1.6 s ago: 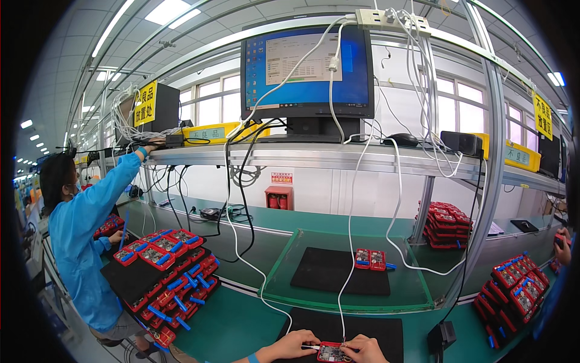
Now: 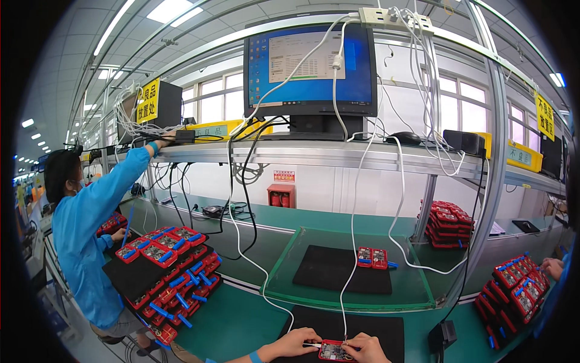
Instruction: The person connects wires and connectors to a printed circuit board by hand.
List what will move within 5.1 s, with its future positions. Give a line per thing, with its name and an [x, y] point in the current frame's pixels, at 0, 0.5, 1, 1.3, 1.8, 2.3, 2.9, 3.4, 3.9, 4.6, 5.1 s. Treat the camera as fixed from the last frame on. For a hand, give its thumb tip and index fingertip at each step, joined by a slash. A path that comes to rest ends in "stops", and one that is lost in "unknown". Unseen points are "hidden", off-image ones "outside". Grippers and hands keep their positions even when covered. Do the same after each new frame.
circuit board in red case: [334, 351] [334, 351] [334, 351] [334, 351] [334, 351] [334, 351] [334, 351] [340, 296] [346, 255] stops
white USB cable with plug: [316, 345] [316, 345] [317, 345] [317, 344] [316, 344] [316, 344] [314, 337] [306, 333] stops
white test cable with wired probe: [345, 338] [345, 338] [346, 338] [345, 337] [346, 337] [345, 337] [385, 317] [393, 321] [390, 325] [390, 321] [387, 319]
right hand: [344, 347]/[343, 345] [344, 347]/[344, 344] [344, 347]/[344, 344] [344, 347]/[344, 344] [344, 347]/[344, 344] [343, 346]/[344, 342] [379, 324]/[378, 323] [386, 327]/[387, 323] [382, 332]/[383, 328] [385, 328]/[383, 327] [382, 326]/[380, 324]

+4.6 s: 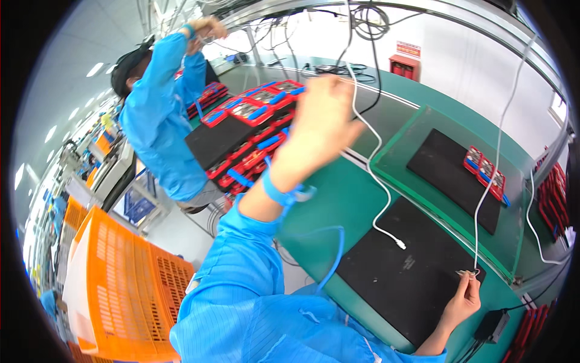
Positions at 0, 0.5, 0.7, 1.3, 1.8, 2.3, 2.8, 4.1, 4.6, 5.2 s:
circuit board in red case: [251, 112] [251, 113] [270, 118] [423, 254] [429, 272] [423, 268] stops
white test cable with wired probe: [475, 270] [474, 265] [474, 266] [480, 268] [477, 269] [436, 254] stops
left hand: [356, 123]/[351, 85] [259, 127]/[260, 121] [278, 134]/[278, 126] [418, 283]/[426, 278] [416, 284]/[437, 262] [421, 270]/[425, 260] [422, 264]/[423, 260] stops
right hand: [466, 275]/[465, 272] [465, 270]/[465, 266] [464, 271]/[465, 266] [468, 272]/[473, 267] [464, 272]/[468, 267] [428, 265]/[431, 260] stops

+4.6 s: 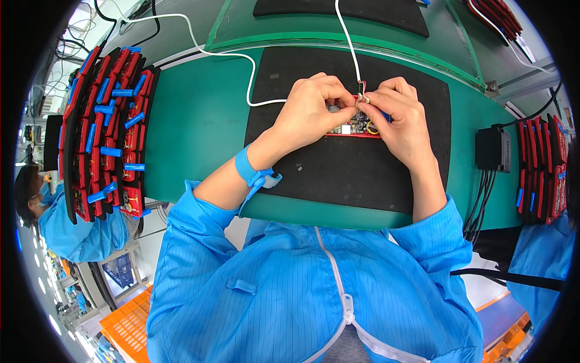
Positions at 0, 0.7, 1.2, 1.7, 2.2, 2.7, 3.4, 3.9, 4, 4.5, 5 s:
white USB cable with plug: [281, 101] [281, 101] [281, 101] [281, 101] [281, 101] [281, 101] [300, 103] [300, 104] [306, 110] [309, 106] [314, 121]
right hand: [361, 107]/[363, 99] [362, 108]/[363, 101] [362, 108]/[362, 99] [362, 108]/[362, 100] [361, 108]/[361, 101] [363, 109]/[363, 101] [364, 109]/[364, 101] [363, 108]/[362, 101] [364, 109]/[363, 102] [363, 104]/[363, 99] [361, 116]/[364, 113]

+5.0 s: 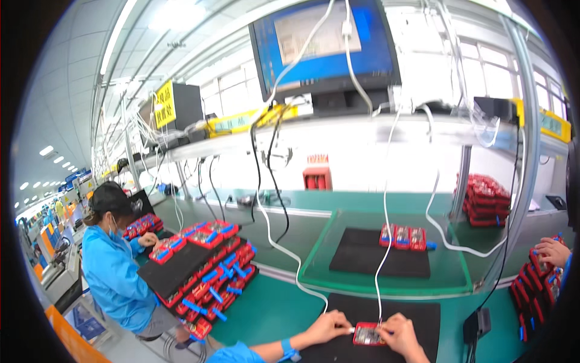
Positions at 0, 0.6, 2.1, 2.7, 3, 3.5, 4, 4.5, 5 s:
white USB cable with plug: [350, 329] [352, 326] [350, 325] [350, 325] [347, 323] [377, 318] [377, 327] [380, 314] [377, 319]
white test cable with wired probe: [381, 320] [380, 317] [379, 317] [386, 314] [387, 313] [385, 312] [385, 319] [391, 307] [384, 313]
left hand: [349, 333]/[350, 328] [354, 328]/[353, 325] [353, 330]/[355, 324] [353, 328]/[355, 322] [351, 326]/[354, 321] [381, 323]/[382, 315] [376, 329]/[381, 319] [379, 318]/[380, 313] [377, 325]/[377, 321]
right hand: [378, 331]/[380, 329] [378, 327]/[379, 323] [377, 328]/[376, 324] [381, 323]/[382, 320] [382, 323]/[383, 320] [384, 322]/[384, 320] [382, 332]/[382, 326] [394, 316]/[394, 312] [385, 324]/[387, 320]

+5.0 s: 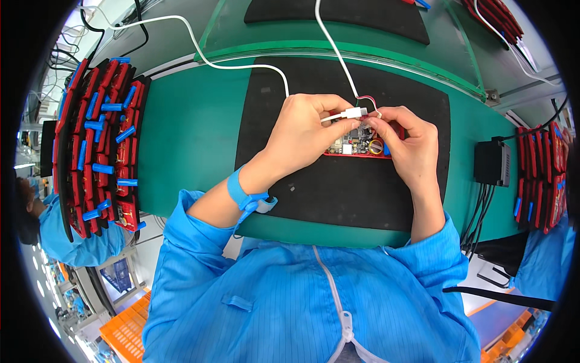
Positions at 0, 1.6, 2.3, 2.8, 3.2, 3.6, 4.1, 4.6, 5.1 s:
white USB cable with plug: [353, 113] [355, 114] [357, 116] [357, 118] [358, 118] [364, 122] [361, 120] [363, 126] [313, 98]
left hand: [355, 123]/[355, 114] [354, 126]/[357, 116] [355, 127]/[358, 115] [355, 127]/[357, 116] [355, 127]/[358, 116] [358, 128]/[361, 117] [357, 129]/[362, 120] [354, 129]/[354, 120] [318, 112]/[311, 102]

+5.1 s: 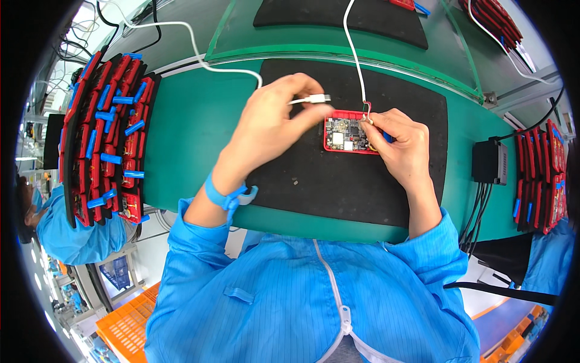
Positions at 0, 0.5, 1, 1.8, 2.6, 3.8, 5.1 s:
white USB cable with plug: [316, 98] [314, 124] [318, 116] stops
white test cable with wired probe: [366, 106] [371, 109] [371, 100] [367, 110] [367, 112] [366, 110] [386, 93]
left hand: [321, 111]/[315, 101] [307, 130]/[311, 118] [312, 120]/[318, 110] [322, 126]/[320, 122] [320, 124]/[320, 117] [321, 125]/[320, 116] [322, 124]/[324, 114]
right hand: [366, 125]/[365, 115] [367, 127]/[369, 121] [368, 120]/[368, 112] [364, 125]/[364, 117] [363, 128]/[363, 119] [362, 127]/[363, 117] [381, 103]/[375, 109]

